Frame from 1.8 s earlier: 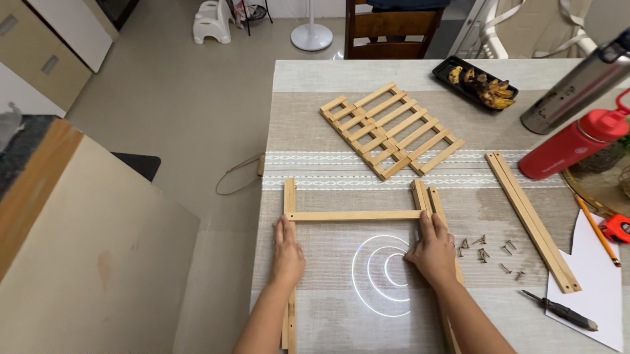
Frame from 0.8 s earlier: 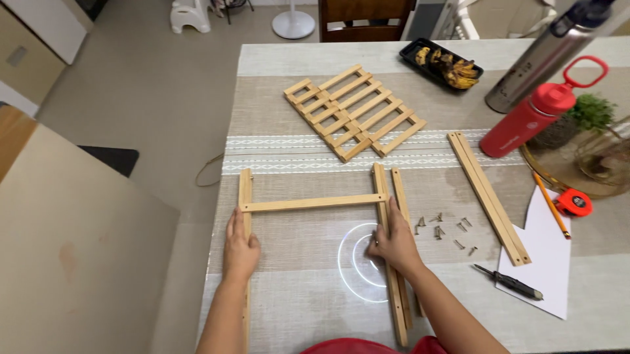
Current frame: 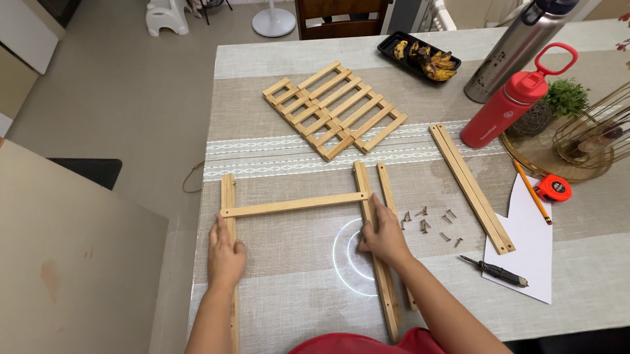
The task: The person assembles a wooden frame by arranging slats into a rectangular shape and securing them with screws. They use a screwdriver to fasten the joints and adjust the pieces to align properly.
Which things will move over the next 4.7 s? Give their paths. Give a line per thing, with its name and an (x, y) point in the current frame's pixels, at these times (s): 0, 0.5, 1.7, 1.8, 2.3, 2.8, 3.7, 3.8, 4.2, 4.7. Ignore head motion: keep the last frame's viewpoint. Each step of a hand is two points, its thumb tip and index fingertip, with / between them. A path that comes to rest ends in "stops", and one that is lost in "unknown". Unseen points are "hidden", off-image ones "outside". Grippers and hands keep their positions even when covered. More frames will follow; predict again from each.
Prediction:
left hand: (235, 245)/(215, 216) (237, 244)/(215, 216) (243, 243)/(220, 212) (244, 242)/(219, 211) (246, 242)/(224, 209) (245, 245)/(235, 212) stops
right hand: (366, 224)/(376, 195) (365, 205)/(365, 191) (350, 215)/(347, 192) (351, 209)/(349, 194) (359, 214)/(351, 196) (356, 211)/(357, 187) (369, 224)/(385, 199) stops

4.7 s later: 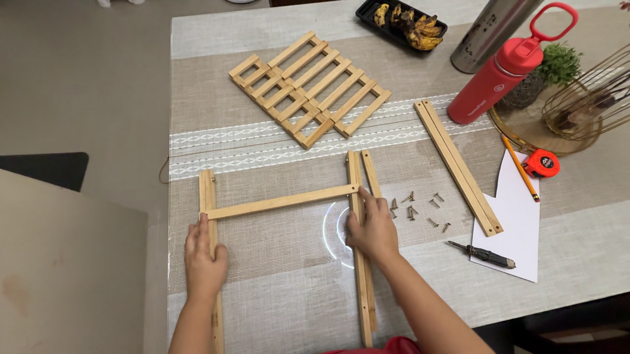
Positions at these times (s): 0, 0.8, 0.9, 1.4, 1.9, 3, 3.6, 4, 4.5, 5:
short wooden slat with end holes: (282, 202) (275, 193) (275, 190) (274, 187) stops
paired wooden legs: (212, 265) (212, 261) (215, 257) (212, 249) (211, 250) stops
paired wooden legs: (361, 246) (356, 226) (357, 224) (361, 220) stops
long wooden slat with end holes: (452, 167) (452, 167) (452, 167) (452, 167) (449, 159) (309, 283) (304, 290) (298, 296) (299, 296) (289, 284)
left hand: (219, 246)/(202, 213) (219, 237)/(196, 207) (220, 234)/(198, 205) (219, 231)/(195, 198) (215, 224)/(184, 201) (200, 312)/(205, 300) (200, 323)/(200, 310) (200, 318)/(199, 306) (202, 319)/(201, 308) (189, 310)/(186, 300)
right hand: (350, 216)/(363, 188) (344, 199)/(351, 175) (345, 196)/(352, 172) (352, 192)/(361, 168) (462, 190)/(476, 175) (335, 286)/(318, 267) (408, 266)/(398, 250) (391, 281)/(387, 268) (388, 281)/(384, 269) (385, 274)/(379, 258)

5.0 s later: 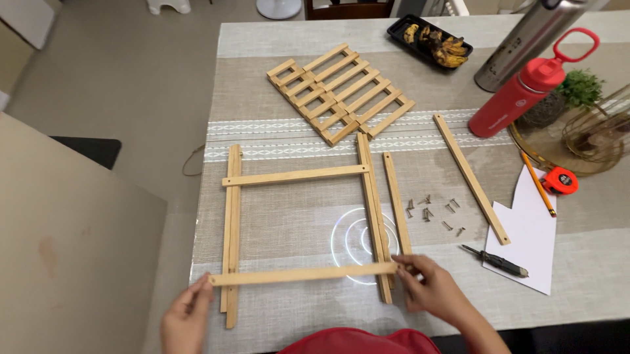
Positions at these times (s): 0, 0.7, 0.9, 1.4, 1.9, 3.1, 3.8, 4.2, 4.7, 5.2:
long wooden slat with end holes: (304, 273) (375, 178) (453, 152) (452, 171) stops
small metal screw: hidden hidden hidden hidden hidden hidden (330, 230) (320, 243) (326, 246) (324, 240)
left hand: (210, 285)/(207, 277) (217, 244)/(216, 232) (214, 251)/(215, 239) (211, 258)/(212, 247) (216, 260)/(216, 247) (223, 257)/(225, 245) (293, 247)/(295, 235) (312, 248)/(306, 228) (308, 246)/(305, 230) (299, 250)/(300, 238)
right hand: (399, 274)/(393, 259) (424, 223)/(422, 204) (470, 197)/(480, 181) (463, 206)/(470, 189) (410, 218)/(414, 215) (412, 217)/(411, 216) (336, 245)/(337, 240) (324, 246)/(321, 244) (327, 248)/(321, 237) (324, 246)/(320, 236)

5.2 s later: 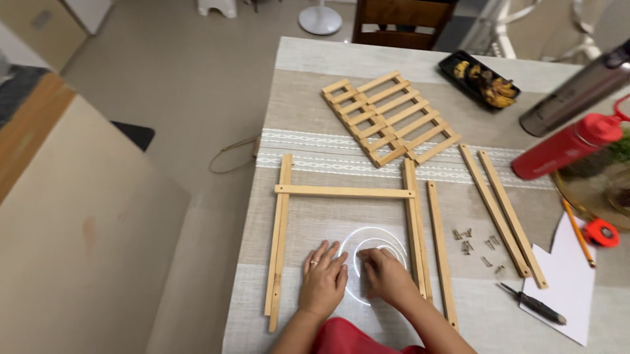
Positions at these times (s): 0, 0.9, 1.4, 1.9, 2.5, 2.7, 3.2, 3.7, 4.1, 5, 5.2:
short wooden slat with end holes: (345, 192) (345, 192) (345, 192) (345, 190) (344, 192) (342, 191) (342, 188) (343, 191) (343, 191) (343, 176) (346, 180)
paired wooden legs: (279, 238) (284, 242) (282, 241) (284, 240) (285, 240) (283, 241) (283, 236) (283, 235) (274, 219) stops
small metal screw: (366, 260) (363, 250) (366, 246) (366, 246) (366, 246) (366, 246) (366, 246) (366, 246) hidden hidden hidden
left hand: (344, 267)/(345, 254) (284, 251)/(272, 237) (284, 260)/(275, 260) (291, 263)/(276, 255) (284, 257)/(274, 246) (283, 254)/(273, 244) (273, 241)/(272, 240) (282, 248)/(268, 242) (310, 261)/(285, 231) (358, 182)/(363, 173) (365, 193)/(372, 186)
right hand: (368, 267)/(364, 255) (364, 257)/(364, 253) (416, 272)/(429, 245) (420, 271)/(433, 258) (421, 266)/(433, 254) (421, 266)/(434, 252) (430, 260)/(438, 247) (426, 271)/(440, 251) (362, 257)/(361, 244) (409, 237)/(411, 231) (409, 236)/(412, 229)

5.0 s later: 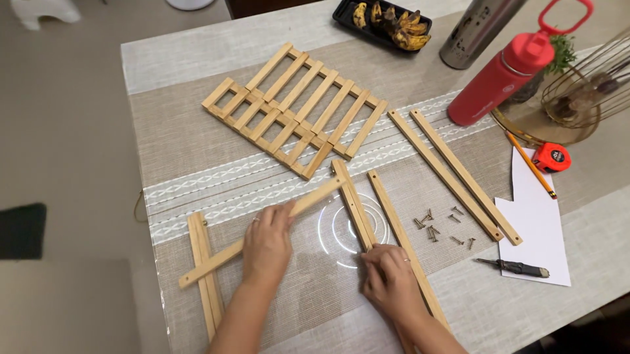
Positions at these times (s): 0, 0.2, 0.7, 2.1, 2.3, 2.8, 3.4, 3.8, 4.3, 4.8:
short wooden slat with end holes: (264, 230) (269, 237) (268, 244) (266, 226) (269, 225) (270, 225) (271, 223) (269, 222) (265, 223) (264, 225)
small metal screw: hidden hidden (362, 219) (349, 192) (349, 192) (350, 193) (353, 199) stops
black-handled screwdriver: (515, 267) (515, 267) (515, 267) (515, 267) (515, 267) (515, 267) (515, 267) (513, 260) (426, 210) (380, 193)
left hand: (289, 223)/(290, 206) (302, 233)/(307, 218) (302, 240)/(309, 222) (293, 215)/(303, 204) (298, 216)/(303, 207) (297, 217)/(304, 204) (354, 203)/(353, 196) stops
right hand: (369, 264)/(368, 258) (369, 261)/(369, 252) (366, 226)/(360, 228) (355, 201)/(351, 193) (353, 202)/(350, 194) (357, 205)/(350, 195) (369, 212)/(362, 199) (496, 265)/(490, 239) (413, 218)/(407, 200) (377, 199)/(369, 189)

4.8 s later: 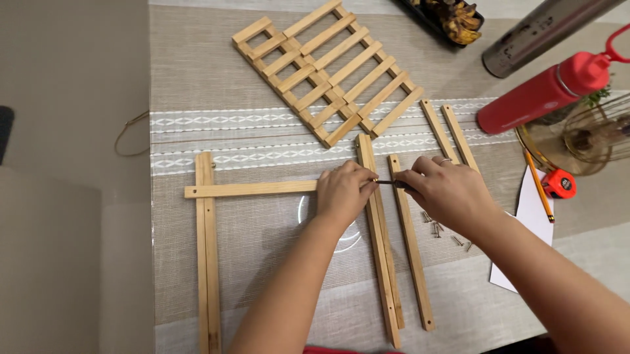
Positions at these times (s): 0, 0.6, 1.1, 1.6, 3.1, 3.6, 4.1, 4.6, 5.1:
black-handled screwdriver: (405, 184) (397, 180) (391, 181) (388, 180) (392, 180) (393, 178) (387, 178) (389, 178) (392, 179)
left hand: (377, 185)/(374, 179) (376, 186)/(373, 180) (375, 188)/(374, 181) (376, 189)/(372, 180) (376, 189)/(373, 181) (376, 189)/(373, 180) (375, 189)/(373, 180) (384, 190)/(377, 176) (387, 185)/(390, 172)
right hand: (408, 190)/(402, 177) (415, 184)/(394, 172) (390, 195)/(399, 170) (381, 194)/(397, 173) (390, 193)/(391, 168) (383, 188)/(387, 167) (377, 171)/(404, 172) (376, 154)/(410, 173) (399, 179)/(392, 165)

